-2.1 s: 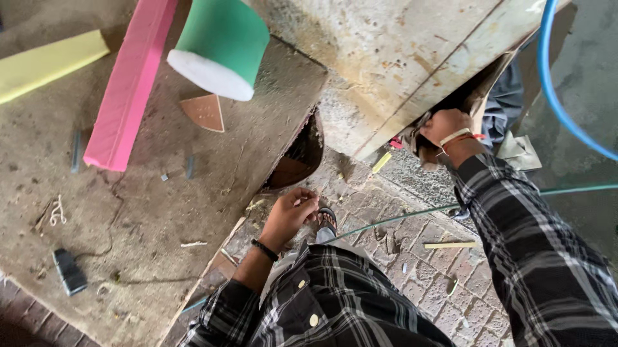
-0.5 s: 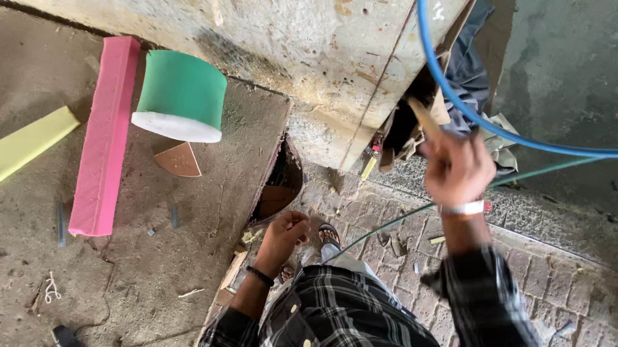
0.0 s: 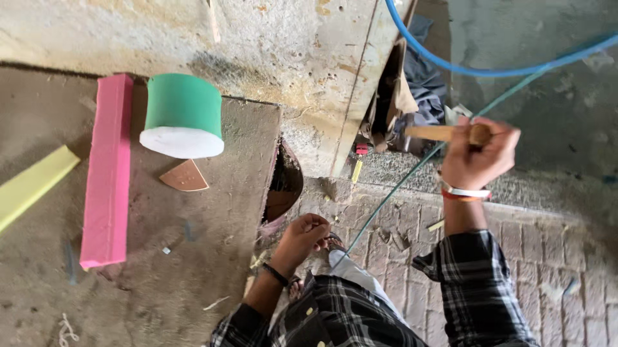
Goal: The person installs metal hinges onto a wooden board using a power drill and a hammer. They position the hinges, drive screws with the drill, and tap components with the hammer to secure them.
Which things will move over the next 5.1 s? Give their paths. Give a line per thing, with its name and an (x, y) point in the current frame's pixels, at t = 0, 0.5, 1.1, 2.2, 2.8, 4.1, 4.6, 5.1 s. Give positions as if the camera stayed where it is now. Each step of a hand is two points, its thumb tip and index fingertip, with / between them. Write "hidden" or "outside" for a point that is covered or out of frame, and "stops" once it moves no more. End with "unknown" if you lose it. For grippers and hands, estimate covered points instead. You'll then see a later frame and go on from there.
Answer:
wooden-handled hammer: (436, 133) (420, 288) outside outside outside hidden hidden hidden
left hand: (325, 227)/(325, 228) (327, 250)/(336, 251) outside outside outside unknown
right hand: (458, 117)/(475, 123) (526, 324)/(517, 327) outside outside outside unknown

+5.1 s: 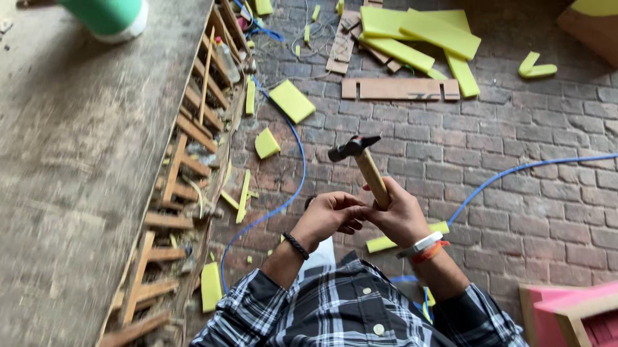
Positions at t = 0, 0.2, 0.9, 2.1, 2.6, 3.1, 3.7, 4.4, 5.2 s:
wooden-handled hammer: (378, 188) (375, 115) outside outside outside outside outside outside outside
left hand: (360, 209)/(363, 209) (360, 133)/(362, 138) outside outside outside outside outside outside outside
right hand: (357, 212)/(367, 190) (361, 137)/(367, 118) outside outside outside outside outside outside outside

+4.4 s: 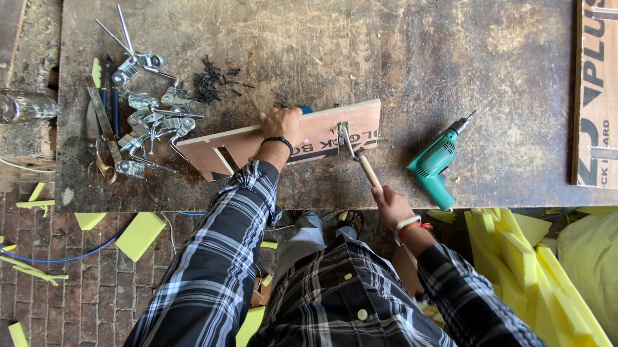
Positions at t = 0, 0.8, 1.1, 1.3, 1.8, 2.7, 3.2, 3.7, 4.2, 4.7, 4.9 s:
wooden-handled hammer: (379, 191) (376, 175) (372, 182) (337, 178) (337, 179) (311, 162) (335, 189) (328, 165) (303, 157) (299, 170) (310, 173)
slotted wooden board with hinge: (282, 142) (281, 138) (280, 141) (279, 141) (280, 141) (280, 141) (279, 141) (256, 158) (249, 153) (250, 159) (252, 165)
left hand: (306, 139)/(298, 123) (304, 134)/(296, 119) (304, 133)/(296, 121) (300, 131)/(296, 120) (300, 126)/(295, 122) (299, 125)/(297, 120) (298, 129)/(295, 118) (281, 152)/(270, 132) (298, 137)/(268, 120) (259, 154)/(247, 139) (264, 164)/(253, 161)
right hand: (376, 187)/(382, 194) (376, 180)/(374, 185) (389, 189)/(380, 197) (348, 182)/(353, 190) (350, 178)/(358, 189) (353, 186)/(352, 189) (359, 196)/(360, 204) (346, 167)/(353, 168) (322, 153)/(329, 153) (315, 165)/(327, 162) (324, 171)/(338, 170)

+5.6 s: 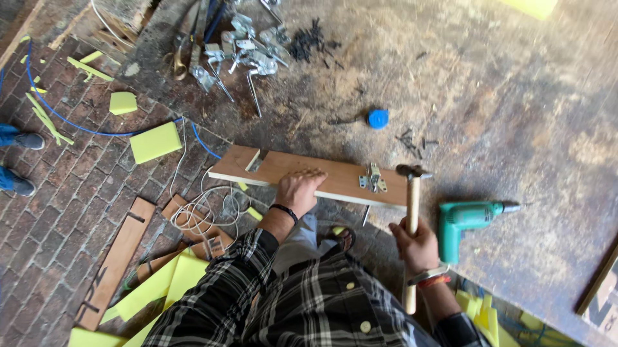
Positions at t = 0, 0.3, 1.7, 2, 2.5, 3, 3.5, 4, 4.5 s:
wooden-handled hammer: (412, 227) (371, 204) hidden (427, 172) stops
slotted wooden board with hinge: (311, 179) (275, 168) (185, 217) (240, 221) (233, 263) (233, 275) (219, 283) (217, 245) (309, 182)
left hand: (310, 187)/(325, 174) (287, 175)/(295, 163) (208, 211)/(215, 195) (250, 218)/(255, 200) (250, 248)/(251, 232) (250, 263)/(249, 248) (241, 270)/(237, 256) (244, 230)/(249, 218) (322, 185)/(327, 175)
right hand: (392, 225)/(400, 231) (368, 207)/(376, 213) (418, 126)/(435, 110) (425, 136)/(438, 119) (383, 168)/(387, 144) (361, 192)/(348, 184) (319, 191)/(310, 192) (177, 251)/(122, 184) (249, 204)/(227, 157)

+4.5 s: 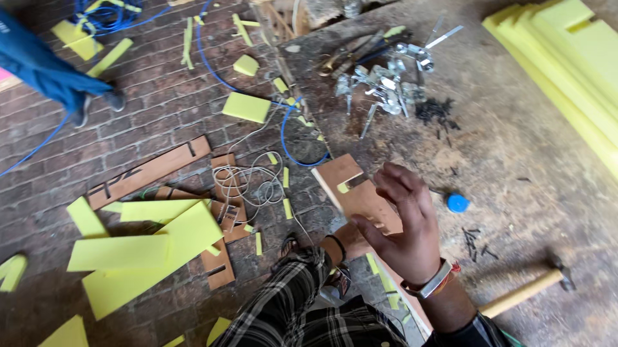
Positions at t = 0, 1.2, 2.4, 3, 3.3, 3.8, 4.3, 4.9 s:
slotted wooden board with hinge: (377, 231) (361, 224) (367, 212) stops
left hand: (378, 240)/(386, 236) (372, 228)/(371, 220) (168, 137)/(209, 126) (165, 78)/(212, 70) (204, 52)/(225, 45) (211, 1)/(231, 13) (218, 36)/(230, 46) outside
right hand: (355, 219)/(376, 178) (302, 193)/(315, 158) (205, 159)/(204, 107) (270, 108)/(305, 83) (299, 75)/(308, 60) outside outside outside

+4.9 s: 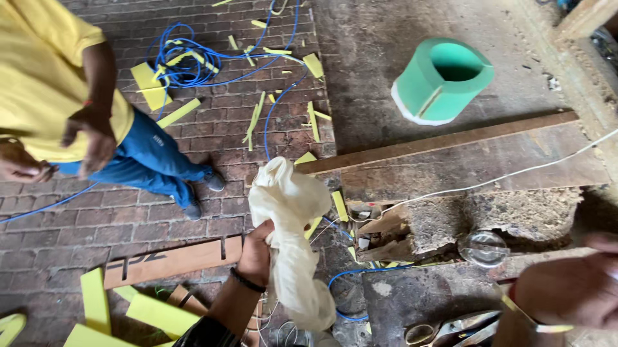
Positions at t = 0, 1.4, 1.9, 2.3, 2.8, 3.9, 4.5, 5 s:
white plastic bag: (290, 236) (163, 261) (147, 253) (67, 220) stops
left hand: (275, 222)/(291, 215) (153, 219)/(156, 213) (153, 213)/(156, 209) (190, 248)/(197, 240) (235, 312)/(247, 304) outside outside outside
right hand: (556, 233)/(578, 226) (263, 245)/(263, 232) (285, 269)/(288, 254) (296, 289)/(299, 276) outside outside outside outside

